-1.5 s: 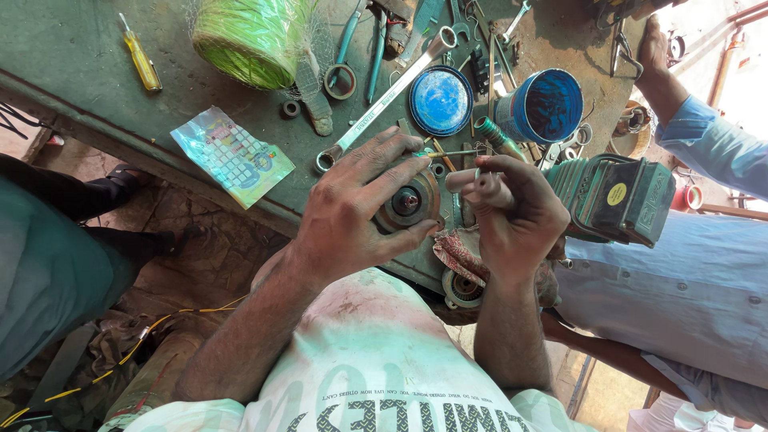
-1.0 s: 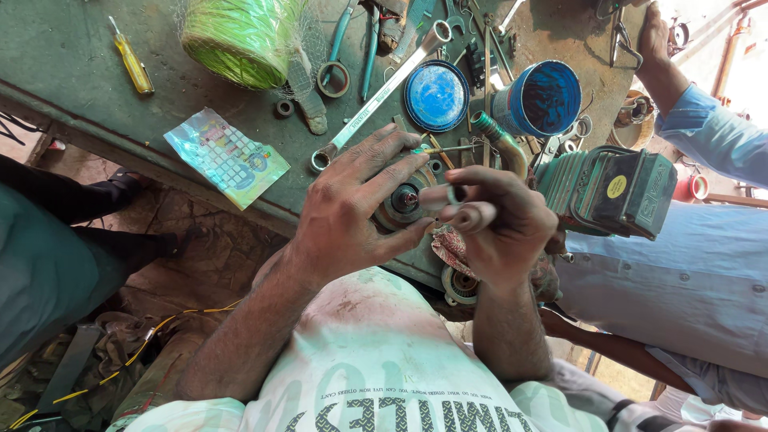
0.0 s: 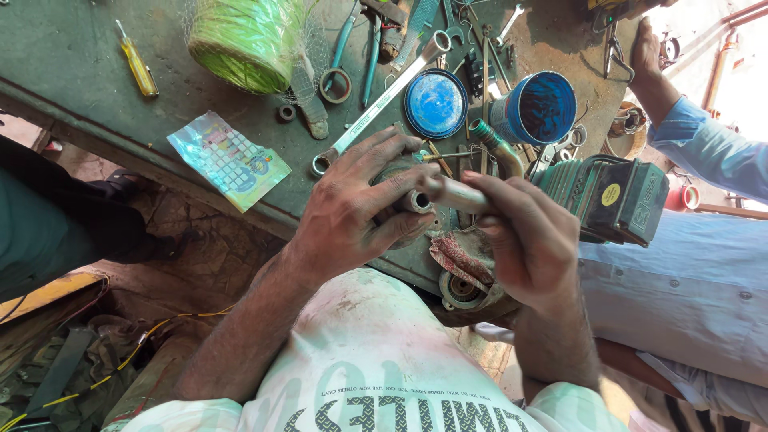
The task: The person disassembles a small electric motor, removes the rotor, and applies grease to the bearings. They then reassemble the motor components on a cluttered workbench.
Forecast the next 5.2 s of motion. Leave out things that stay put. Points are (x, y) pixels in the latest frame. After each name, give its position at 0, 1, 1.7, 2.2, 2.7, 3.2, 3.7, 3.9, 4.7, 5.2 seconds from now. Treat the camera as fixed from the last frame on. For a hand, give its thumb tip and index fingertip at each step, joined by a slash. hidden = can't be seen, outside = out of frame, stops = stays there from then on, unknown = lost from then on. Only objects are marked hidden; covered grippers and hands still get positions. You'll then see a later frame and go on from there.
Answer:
motor rotor assembly with round end cover: (402, 190) (405, 185) (410, 212) (407, 210) (405, 213) (420, 213) (406, 215) (399, 219) (406, 215) (393, 216)
short hollow metal sleeve: (416, 202) hidden (402, 197) (408, 200) (417, 210) (425, 220) (410, 208) (408, 212) (401, 229) (404, 213)
solid steel punch rod: (462, 194) (367, 168) (484, 195) (458, 202) (393, 191) (470, 197) (432, 222) (403, 207) (437, 188) (435, 191)
left hand: (430, 226)/(435, 168) (401, 204)/(403, 165) (411, 219)/(422, 175) (410, 219)/(419, 174) (416, 225)/(432, 182) (424, 239)/(442, 190) (408, 229)/(426, 184) (417, 233)/(432, 185) (422, 245)/(424, 193) (418, 241)/(416, 162)
right hand: (482, 208)/(481, 174) (407, 228)/(419, 168) (507, 254)/(519, 206) (457, 255)/(455, 192) (422, 246)/(431, 187) (467, 251)/(502, 199) (433, 271)/(438, 226) (433, 267)/(449, 214) (445, 211)/(455, 191) (408, 237)/(416, 201)

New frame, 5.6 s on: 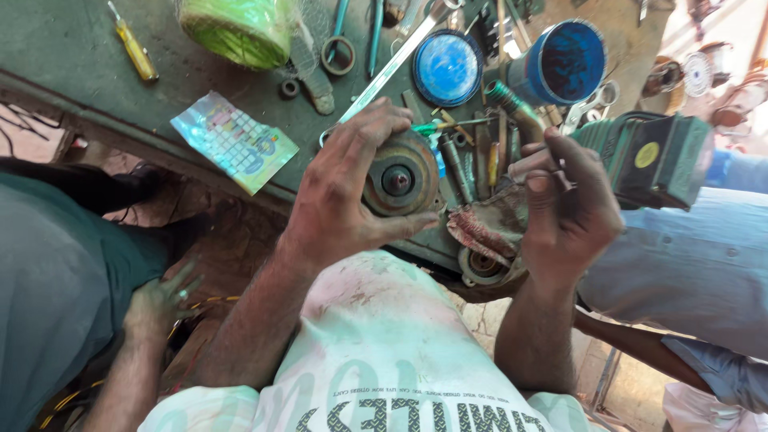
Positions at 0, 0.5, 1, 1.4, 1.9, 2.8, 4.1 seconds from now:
motor rotor assembly with round end cover: (398, 178) (336, 135) (337, 127) (361, 120) (321, 194) (399, 202) (361, 182)
short hollow metal sleeve: (532, 167) (471, 200) (440, 208) stops
left hand: (431, 219)/(402, 126) (375, 180)/(342, 103) (386, 157)/(339, 89) (418, 157)/(353, 80) (376, 212)/(328, 127) (407, 213)/(456, 128) (280, 129)/(245, 93)
right hand: (535, 171)/(557, 141) (461, 209)/(479, 186) (435, 216)/(443, 196) (432, 198)/(447, 165) (453, 210)/(465, 182) (478, 272)/(490, 245) (446, 219)/(456, 179)

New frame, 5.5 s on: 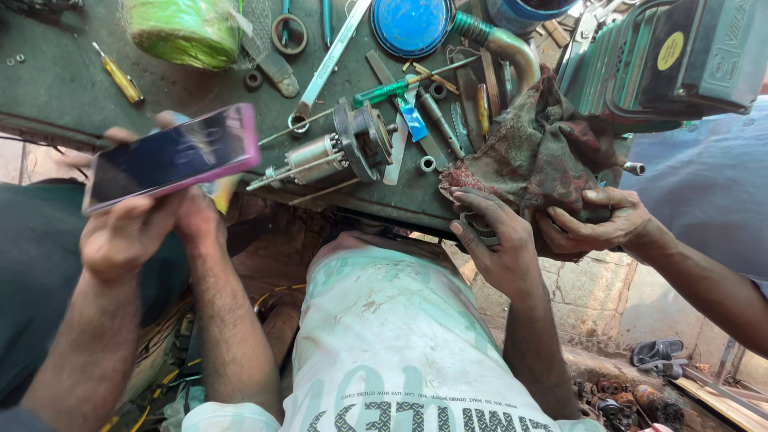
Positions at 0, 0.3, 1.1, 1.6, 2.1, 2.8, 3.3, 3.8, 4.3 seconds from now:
colourful printed plastic packet: (222, 186) (232, 188) (208, 158) (212, 107) (209, 111) (202, 108) (200, 108) (164, 80) (164, 80)
long silver ring spanner: (334, 54) (334, 54) (334, 54) (334, 54) (334, 54) (334, 54) (334, 54) (334, 54) (328, 28)
small blue and silver packet piece: (413, 119) (413, 119) (413, 119) (413, 119) (444, 94) (431, 86) stops
left hand: (109, 173)/(116, 116) (213, 170)/(219, 160) (193, 179)/(158, 165) (204, 147)/(167, 122) (188, 133)/(175, 128) (181, 129)/(172, 127) (177, 126)/(171, 127) (174, 110)/(163, 101) (309, 76)/(285, 69)
right hand: (452, 227)/(459, 195) (459, 241)/(463, 207) (466, 225)/(473, 193) (436, 140)/(428, 113) (456, 123)/(440, 90) (437, 134)/(438, 111) (451, 141)/(454, 115) (446, 140)/(453, 122) (457, 137)/(460, 127)

